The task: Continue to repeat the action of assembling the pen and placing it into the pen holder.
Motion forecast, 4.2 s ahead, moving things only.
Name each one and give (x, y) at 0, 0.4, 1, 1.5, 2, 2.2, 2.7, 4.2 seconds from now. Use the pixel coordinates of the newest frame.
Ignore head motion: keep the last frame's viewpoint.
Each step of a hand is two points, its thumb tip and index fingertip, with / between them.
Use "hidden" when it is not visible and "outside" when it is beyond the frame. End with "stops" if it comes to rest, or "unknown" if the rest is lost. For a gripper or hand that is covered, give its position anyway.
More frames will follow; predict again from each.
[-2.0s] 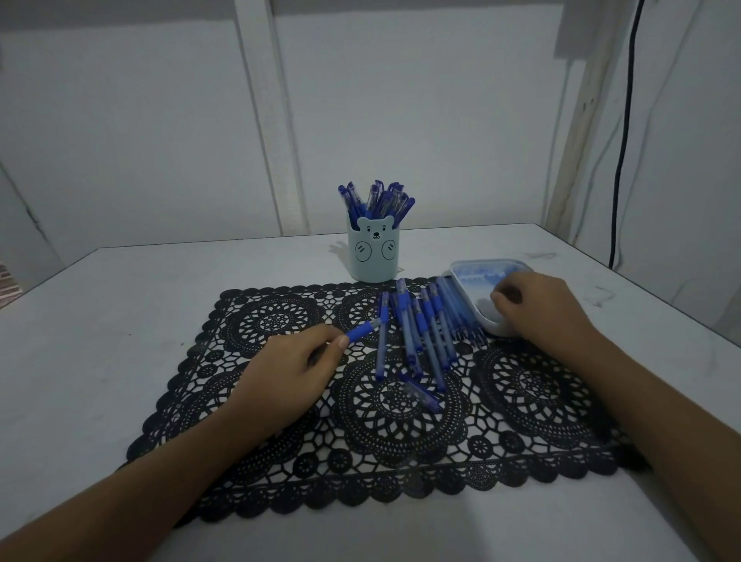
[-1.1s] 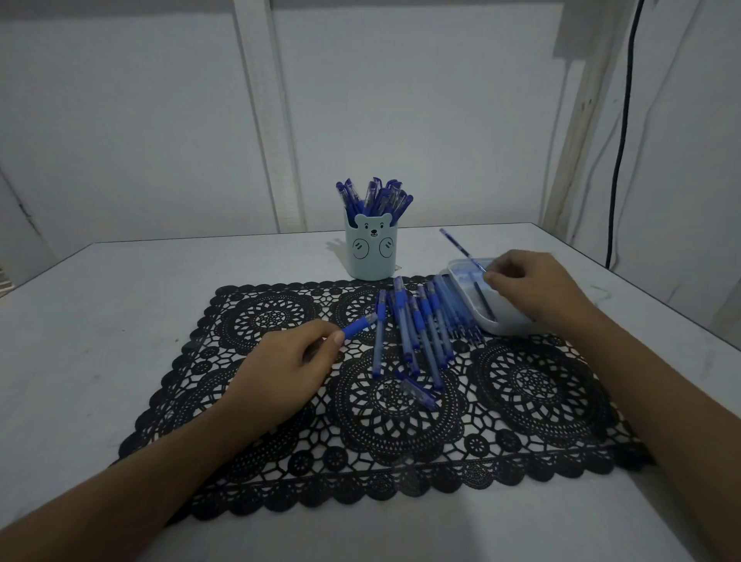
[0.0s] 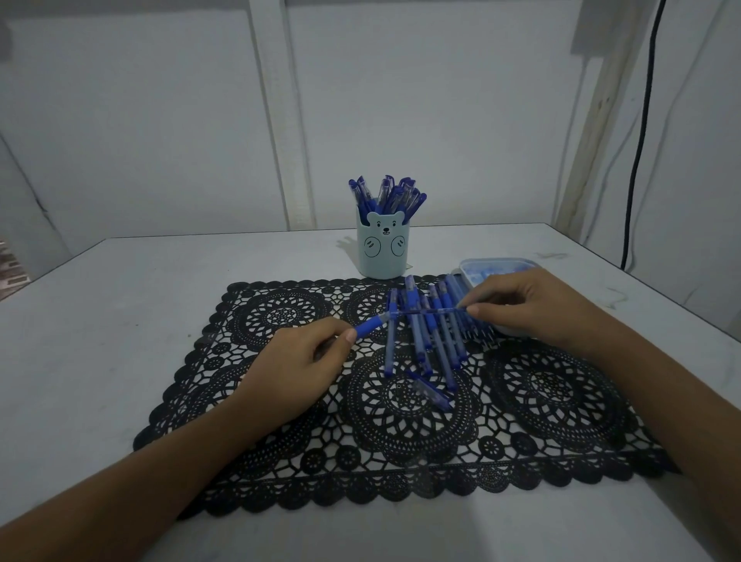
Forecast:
blue gel pen: (354, 333) (370, 349) (365, 343) (362, 337) (362, 339) (367, 345) (375, 353) (361, 332)
clear blue pen cap: (432, 393) (432, 393) (432, 393) (432, 393) (432, 393) (432, 393) (432, 393) (430, 340)
dark blue ink refill: (438, 311) (431, 336) hidden hidden hidden hidden hidden hidden
silver pen tip: hidden hidden hidden hidden (419, 318) (407, 334) (417, 346) (403, 319)
left hand: (353, 333)/(364, 341) (370, 352)/(377, 347) (365, 345)/(376, 347) (361, 341)/(371, 342) (363, 342)/(373, 347) (367, 346)/(377, 349) (373, 353)/(385, 348) (365, 338)/(378, 313)
right hand: (465, 309)/(457, 312) (439, 333)/(426, 326) (412, 321)/(392, 304) (387, 384)/(378, 385) (418, 316)/(411, 310) (406, 323)/(402, 328) (409, 323)/(421, 358) (421, 341)/(422, 348)

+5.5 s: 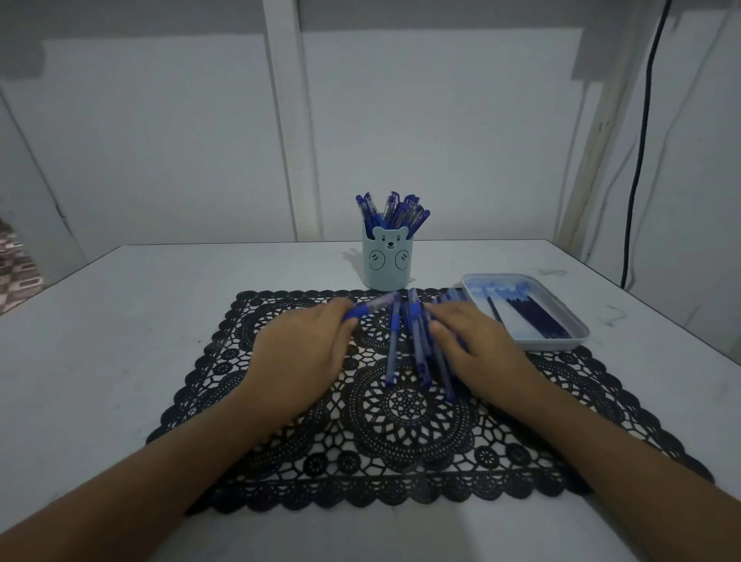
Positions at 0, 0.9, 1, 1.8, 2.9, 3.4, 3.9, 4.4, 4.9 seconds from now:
blue gel pen: (351, 313) (381, 208) (381, 218) hidden hidden hidden hidden hidden hidden
blue gel pen: (417, 343) (417, 343) (417, 343) (414, 326) (386, 359) (362, 335) (366, 336) (375, 355) (378, 360)
clear blue pen cap: (381, 301) (388, 181) (386, 197) hidden hidden hidden hidden hidden hidden
clear blue pen cap: hidden hidden hidden hidden (407, 364) (416, 389) (426, 415) stops
silver pen tip: hidden hidden hidden hidden hidden (409, 325) (420, 322) (422, 347) (425, 357)
left hand: (353, 318)/(349, 316) (375, 189)/(383, 163) (374, 189)/(381, 179) (425, 327)/(404, 330) (375, 359)/(379, 364) (359, 336)/(363, 339) (362, 339)/(365, 340) (369, 355)/(378, 368) (369, 359)/(375, 375)
right hand: (428, 320)/(418, 297) (419, 337)/(404, 310) (418, 336)/(402, 311) (439, 324)/(429, 331) (396, 367)/(402, 366) (429, 340)/(410, 330) (426, 317)/(425, 326) (421, 341)/(425, 375) (421, 341)/(427, 375)

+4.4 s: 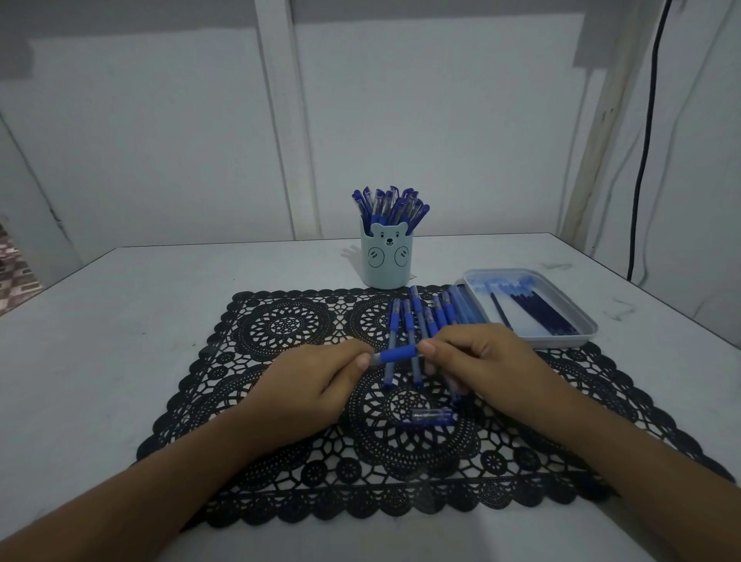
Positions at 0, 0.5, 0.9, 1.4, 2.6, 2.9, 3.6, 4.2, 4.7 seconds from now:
blue gel pen: (374, 359) (377, 365) (373, 359) (371, 357) (369, 347) (368, 342) (352, 329) stops
dark blue ink refill: (501, 312) (501, 312) (501, 312) (501, 312) (501, 312) (501, 312) (501, 312) (501, 312) (493, 286)
left hand: (368, 357)/(378, 370) (369, 362)/(375, 378) (366, 355)/(372, 369) (365, 354)/(369, 367) (370, 353)/(374, 350) (368, 349)/(373, 349) (350, 332)/(355, 340) stops
right hand: (423, 341)/(428, 378) (423, 342)/(429, 377) (415, 357)/(420, 361) (418, 339)/(419, 354) (432, 322)/(433, 323) (431, 330)/(426, 335) (490, 314)/(504, 323) (511, 307)/(519, 314) (511, 295)/(520, 310)

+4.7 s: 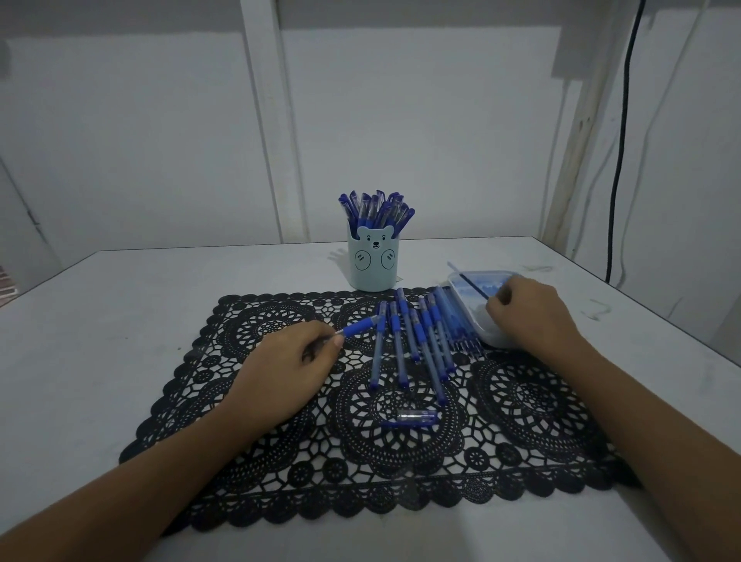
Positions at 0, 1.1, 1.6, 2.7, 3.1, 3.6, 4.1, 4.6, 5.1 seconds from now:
blue gel pen: (339, 334) (336, 331) (336, 329) (346, 339) (349, 342) (352, 346) (358, 353) (361, 358) (363, 358)
dark blue ink refill: (476, 287) (428, 293) (427, 294) hidden hidden hidden hidden hidden hidden
silver pen tip: hidden hidden hidden hidden (418, 320) (420, 320) (409, 345) (406, 351) (407, 352)
left hand: (340, 334)/(344, 339) (338, 331)/(344, 338) (335, 331)/(345, 339) (346, 342)/(356, 346) (352, 347)/(357, 353) (350, 351)/(360, 351) (358, 359)/(366, 358) (363, 360)/(370, 357) (362, 361)/(372, 356)
right hand: (494, 297)/(502, 311) (482, 267)/(469, 277) (478, 271)/(467, 279) (396, 386)/(386, 384) (419, 325)/(407, 313) (427, 320)/(411, 311) (410, 323)/(410, 364) (403, 342)/(409, 362) (402, 345)/(409, 361)

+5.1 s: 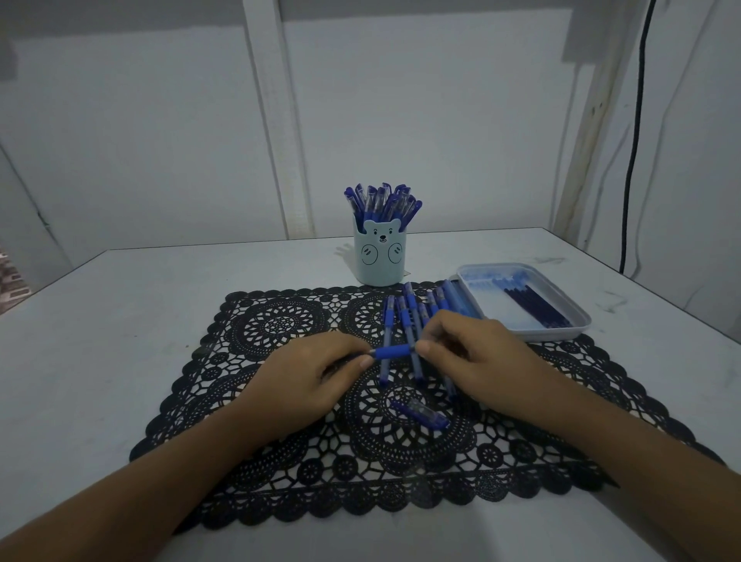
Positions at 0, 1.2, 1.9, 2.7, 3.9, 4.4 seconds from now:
blue gel pen: (372, 353) (359, 337) (367, 346) (356, 334) (361, 218) hidden
clear blue pen cap: (424, 415) (441, 319) (426, 340) (394, 322) (355, 196) hidden
silver pen tip: (417, 346) (410, 329) hidden hidden hidden hidden
left hand: (371, 356)/(380, 351) (361, 346)/(365, 338) (362, 348)/(372, 344) (365, 337)/(368, 325) (348, 183)/(347, 156) (400, 323)/(382, 331)
right hand: (412, 340)/(419, 357) (424, 327)/(419, 319) (409, 348)/(396, 336) (414, 317)/(403, 306) (415, 337)/(400, 317) (427, 324)/(423, 335)

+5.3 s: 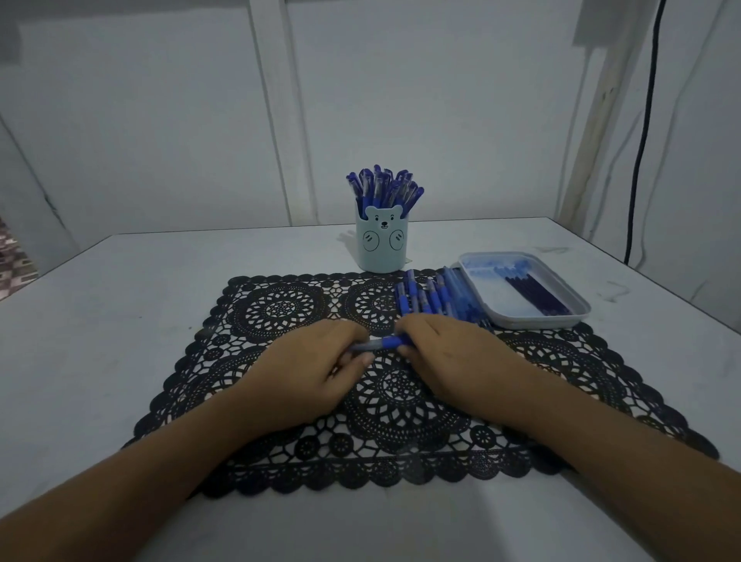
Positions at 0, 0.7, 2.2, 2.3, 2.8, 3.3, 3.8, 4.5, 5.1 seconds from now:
blue gel pen: (373, 345) (365, 351) (363, 341) (364, 342) (365, 344) (360, 339) (353, 328) (347, 322) (349, 324)
clear blue pen cap: (410, 340) (414, 347) (423, 376) stops
silver pen tip: hidden hidden (419, 323) (418, 328) (420, 332) (440, 311) hidden hidden hidden
left hand: (369, 354)/(369, 353) (367, 356)/(371, 352) (357, 340)/(369, 355) (359, 342)/(371, 353) (362, 343)/(370, 347) (358, 340)/(370, 346) (349, 328)/(360, 335) (345, 322)/(355, 327) (345, 325)/(355, 329)
right hand: (392, 343)/(388, 334) (392, 357)/(394, 344) (416, 307)/(424, 339) (411, 318)/(420, 338) (411, 318)/(415, 330) (425, 313)/(423, 302) (416, 353)/(399, 344) (517, 256)/(514, 262) (462, 320)/(466, 303)

